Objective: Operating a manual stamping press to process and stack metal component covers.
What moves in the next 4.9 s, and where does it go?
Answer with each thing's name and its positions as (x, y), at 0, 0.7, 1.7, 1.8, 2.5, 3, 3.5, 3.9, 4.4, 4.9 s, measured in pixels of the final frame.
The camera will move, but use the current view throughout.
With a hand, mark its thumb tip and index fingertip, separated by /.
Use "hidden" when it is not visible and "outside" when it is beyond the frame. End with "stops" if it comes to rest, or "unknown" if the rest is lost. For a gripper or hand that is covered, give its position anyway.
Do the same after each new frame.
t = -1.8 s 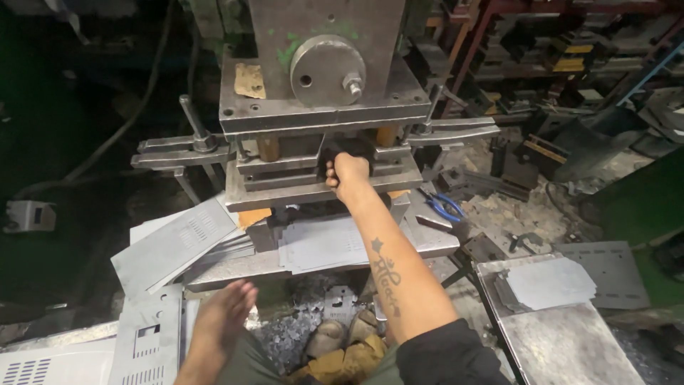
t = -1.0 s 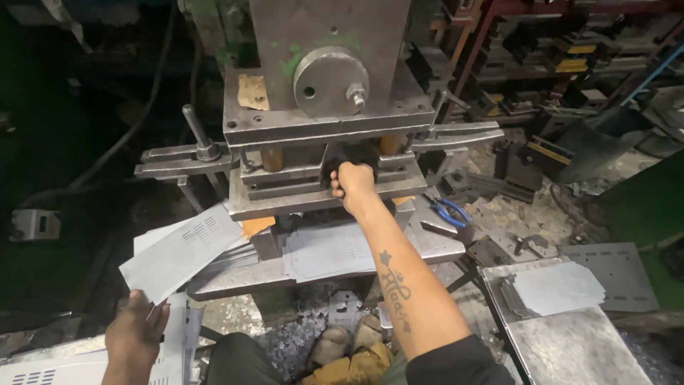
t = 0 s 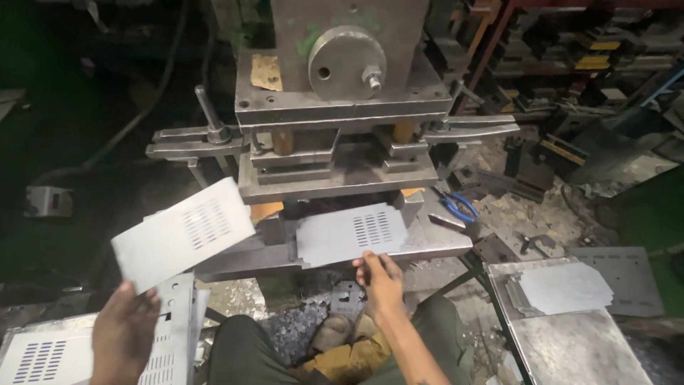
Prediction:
slotted grey metal cover: (353, 233) (340, 241) (340, 241) (340, 241) hidden hidden hidden hidden hidden hidden
slotted grey metal cover: (184, 235) (358, 148) (359, 151) (359, 151) (347, 239) (338, 242) stops
slotted grey metal cover: hidden (199, 236) (201, 236) (201, 236) (203, 230) (345, 172) (355, 148) (364, 147) (362, 150) (339, 168)
slotted grey metal cover: hidden hidden hidden hidden hidden (201, 229) (201, 229) (201, 229) (193, 234) (192, 246)
left hand: (131, 288)/(137, 287) (283, 194)/(293, 195) (164, 285)/(167, 281) (164, 284)/(168, 281) (150, 287)/(157, 282) (286, 191)/(295, 194) (222, 275)/(228, 270) (136, 255)/(146, 265) (161, 282)/(158, 282) (147, 296)/(153, 298)
right hand: (369, 255)/(365, 255) (352, 161)/(347, 159) (358, 165)/(348, 161) (361, 164)/(350, 158) (369, 255)/(364, 256) (357, 179)/(347, 181) (359, 165)/(350, 155) (360, 165)/(352, 161) (359, 164)/(352, 158) (361, 170)/(357, 172)

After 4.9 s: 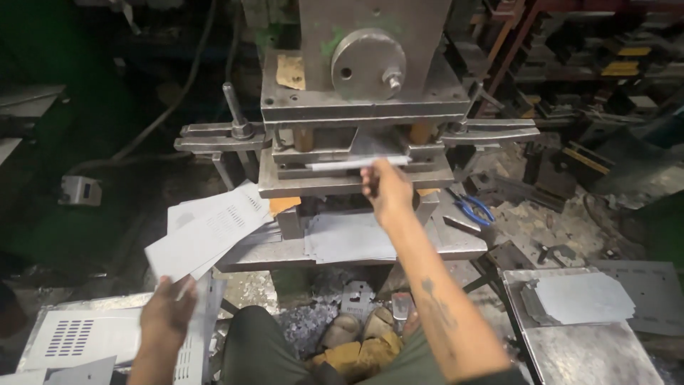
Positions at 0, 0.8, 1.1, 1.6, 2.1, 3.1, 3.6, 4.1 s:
slotted grey metal cover: (358, 160) (354, 233) (354, 233) (354, 233) (354, 233) hidden hidden hidden
slotted grey metal cover: (208, 234) (352, 184) (378, 143) (380, 140) (379, 141) (365, 235) (352, 239) (352, 239)
slotted grey metal cover: (184, 214) (184, 214) (184, 214) (184, 214) (220, 217) (204, 233) (360, 173) (361, 157)
left hand: (165, 281)/(170, 283) (294, 204)/(297, 205) (328, 210)/(335, 204) (206, 296)/(216, 293) (193, 261)/(201, 266) (156, 283)/(163, 284) (302, 182)/(310, 184) (289, 243)/(295, 239)
right hand: (377, 165)/(373, 167) (367, 214)/(363, 210) (371, 157)/(363, 154) (380, 157)/(371, 149) (379, 157)/(370, 152) (388, 257)/(382, 258) (373, 188)/(365, 188) (373, 156)/(372, 156)

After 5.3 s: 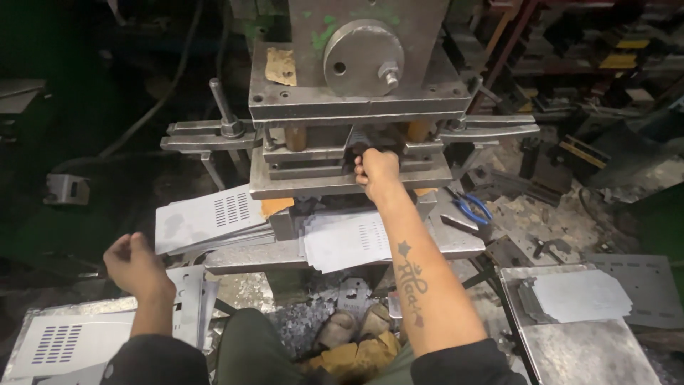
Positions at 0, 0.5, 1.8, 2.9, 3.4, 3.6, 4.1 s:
slotted grey metal cover: (370, 143) (370, 145) (346, 237) (346, 237) (346, 237) (346, 237) hidden
slotted grey metal cover: (211, 218) (205, 228) (361, 173) (374, 139) (373, 139) (366, 138) (355, 236)
slotted grey metal cover: hidden (202, 224) (202, 224) (202, 224) (200, 230) (199, 235) (194, 251)
left hand: (142, 240)/(130, 239) (173, 272)/(176, 275) (298, 183)/(308, 188) (143, 232)/(135, 249) (170, 264)/(176, 267) (168, 273)/(177, 275) (133, 288)/(145, 287)
right hand: (369, 161)/(362, 155) (369, 160)/(364, 155) (368, 186)/(360, 189) (371, 156)/(362, 153) (370, 153)/(361, 147) (367, 154)/(360, 153) (374, 255)/(369, 254)

